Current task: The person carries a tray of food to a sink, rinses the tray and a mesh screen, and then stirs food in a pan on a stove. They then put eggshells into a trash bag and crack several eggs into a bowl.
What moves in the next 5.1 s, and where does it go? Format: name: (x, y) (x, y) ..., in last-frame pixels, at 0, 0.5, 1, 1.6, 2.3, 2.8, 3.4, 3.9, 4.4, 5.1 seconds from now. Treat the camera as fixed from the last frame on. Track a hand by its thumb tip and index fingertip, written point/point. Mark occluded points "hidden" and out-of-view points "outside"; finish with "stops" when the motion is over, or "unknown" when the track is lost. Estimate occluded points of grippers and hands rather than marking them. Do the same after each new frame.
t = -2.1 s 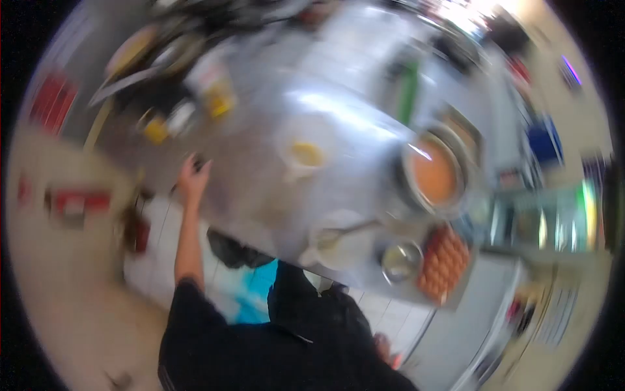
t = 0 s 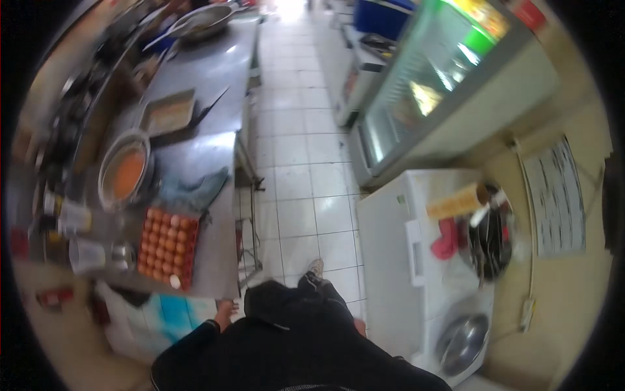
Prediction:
left hand: (231, 296)/(234, 297) (305, 333)/(307, 333) (270, 199)/(272, 203) (266, 75)/(265, 78) outside outside/(264, 2) outside outside/(258, 0) outside outside
right hand: (347, 322)/(351, 320) (347, 174)/(348, 175) (364, 154)/(367, 158) (320, 59)/(321, 62) (324, 51)/(324, 54) (311, 8)/(311, 9) (311, 9)/(312, 10) outside outside outside

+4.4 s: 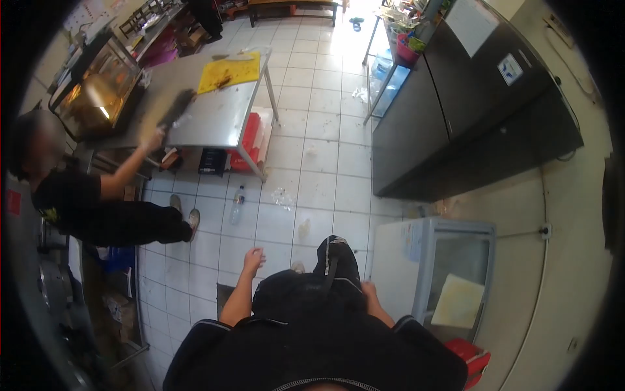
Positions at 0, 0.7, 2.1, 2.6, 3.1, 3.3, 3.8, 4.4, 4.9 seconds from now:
light blue measuring scoop: hidden hidden hidden (129, 44) (129, 44) (129, 44) (128, 45) (127, 43) (125, 32)
left hand: (261, 251)/(262, 251) (282, 175)/(282, 180) (239, 51)/(238, 56) (192, 24)/(192, 27) (188, 57)/(191, 57) (173, 60)/(175, 60) (137, 38)/(137, 41) (131, 40)/(130, 44) (139, 31)/(138, 34)
right hand: (358, 282)/(360, 285) (380, 103)/(379, 105) (265, 12)/(266, 14) (253, 20)/(254, 21) (171, 20)/(172, 23) (155, 23)/(155, 27) (139, 33)/(137, 36) (137, 32)/(136, 35) (135, 21)/(133, 24)

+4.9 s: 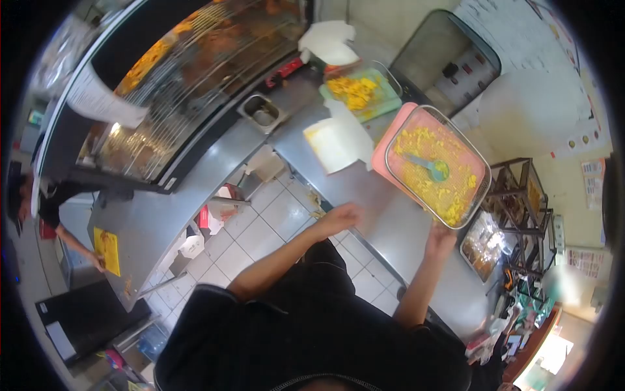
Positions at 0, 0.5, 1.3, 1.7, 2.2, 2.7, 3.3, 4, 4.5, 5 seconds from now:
pink plastic tray: (428, 163) (224, 227) (121, 310) (108, 305) (82, 281) (74, 265) (56, 219) (55, 190) (55, 149) (58, 121)
rectangular wire mesh screen: (436, 167) (232, 222) (120, 307) (106, 302) (82, 280) (74, 263) (56, 217) (55, 188) (55, 147) (58, 119)
light blue measuring scoop: (434, 169) (229, 231) (121, 311) (106, 306) (81, 282) (73, 264) (55, 218) (53, 188) (54, 147) (57, 119)
left hand: (355, 219)/(359, 212) (198, 334)/(200, 333) (227, 390)/(231, 388) (152, 350)/(153, 348) (101, 316)/(102, 315) (71, 272)/(72, 271) (60, 244)/(61, 243) (33, 187)/(35, 184) (45, 181)/(46, 181) (45, 126)/(46, 125)
right hand: (453, 219)/(453, 207) (265, 269)/(257, 259) (114, 311)/(114, 309) (104, 308)/(104, 306) (78, 285)/(79, 282) (73, 266)/(74, 264) (54, 223)/(55, 221) (52, 192)/(53, 191) (53, 148)/(54, 148) (56, 118)/(56, 118)

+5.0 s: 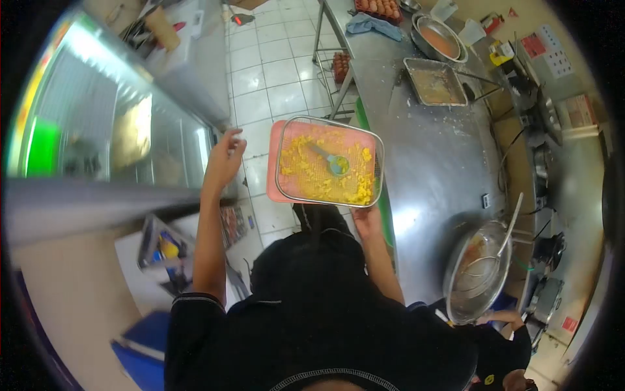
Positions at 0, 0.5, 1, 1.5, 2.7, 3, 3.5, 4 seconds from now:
pink plastic tray: (321, 163) (301, 43) outside outside outside outside outside outside
rectangular wire mesh screen: (329, 162) (306, 42) outside outside outside outside outside outside
light blue measuring scoop: (332, 161) (314, 73) (322, 24) outside outside outside outside outside
left hand: (244, 144)/(240, 135) (222, 173)/(224, 181) (237, 20)/(237, 25) (236, 12)/(234, 12) outside outside outside outside
right hand: (370, 195)/(363, 186) (340, 55)/(334, 53) (339, 1)/outside outside outside outside outside outside

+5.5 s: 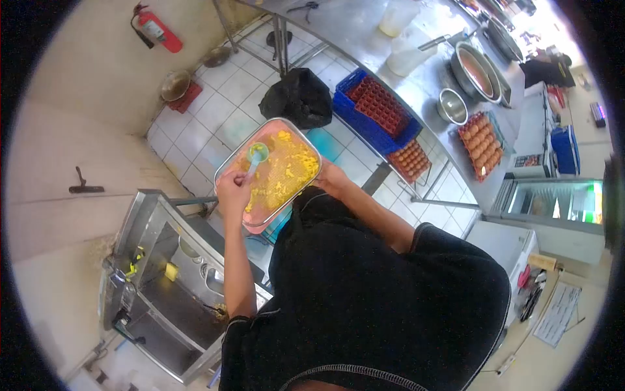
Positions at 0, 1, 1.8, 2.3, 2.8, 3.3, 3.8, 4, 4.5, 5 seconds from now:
pink plastic tray: (268, 177) (253, 162) (189, 215) (146, 331) (145, 362) outside (156, 383) (157, 378) outside outside
rectangular wire mesh screen: (269, 173) (246, 161) (153, 240) (130, 353) (134, 377) (117, 389) (122, 382) (128, 374) (129, 387) outside
light blue measuring scoop: (256, 157) (277, 68) (307, 49) (307, 49) hidden hidden hidden hidden hidden hidden
left hand: (250, 176)/(245, 177) (256, 82)/(253, 83) (164, 257)/(173, 243) (161, 357)/(160, 345) (161, 389)/(160, 382) outside (169, 388)/(160, 387) (171, 386)/(161, 384) outside outside
right hand: (312, 160)/(304, 156) (307, 169)/(299, 159) (238, 193)/(227, 186) (136, 301)/(139, 303) (119, 332)/(122, 324) (110, 356)/(104, 359) (126, 350)/(131, 364) (132, 341)/(138, 355) (127, 353)/(134, 368) (129, 361)/(134, 375)

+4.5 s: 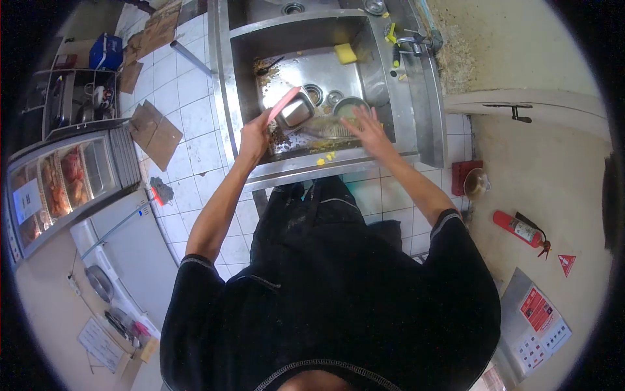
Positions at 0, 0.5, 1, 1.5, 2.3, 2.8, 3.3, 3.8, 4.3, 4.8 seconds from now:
pink plastic tray: (283, 105) (273, 102) (261, 105) (308, 85) (264, 66) (358, 66) (370, 57) (365, 42) (365, 38) (376, 28)
rectangular wire mesh screen: (335, 128) (328, 113) (349, 96) (327, 74) (338, 23) stops
left hand: (263, 129)/(272, 108) (256, 130)/(263, 110) (248, 117)/(243, 105) (265, 94)/(274, 92) (233, 87)/(236, 83) (321, 77)/(331, 76) (333, 72)/(345, 72) (334, 65)/(345, 64) (340, 66)/(348, 62) (337, 63)/(336, 68)
right hand: (364, 131)/(342, 120) (354, 125)/(336, 113) (386, 102)/(388, 84) (370, 79)/(371, 69) (373, 78)/(385, 82) (403, 48)/(411, 46) (411, 69)/(419, 68) (417, 57)/(408, 51) (414, 50)/(408, 44) (395, 48)/(403, 44)

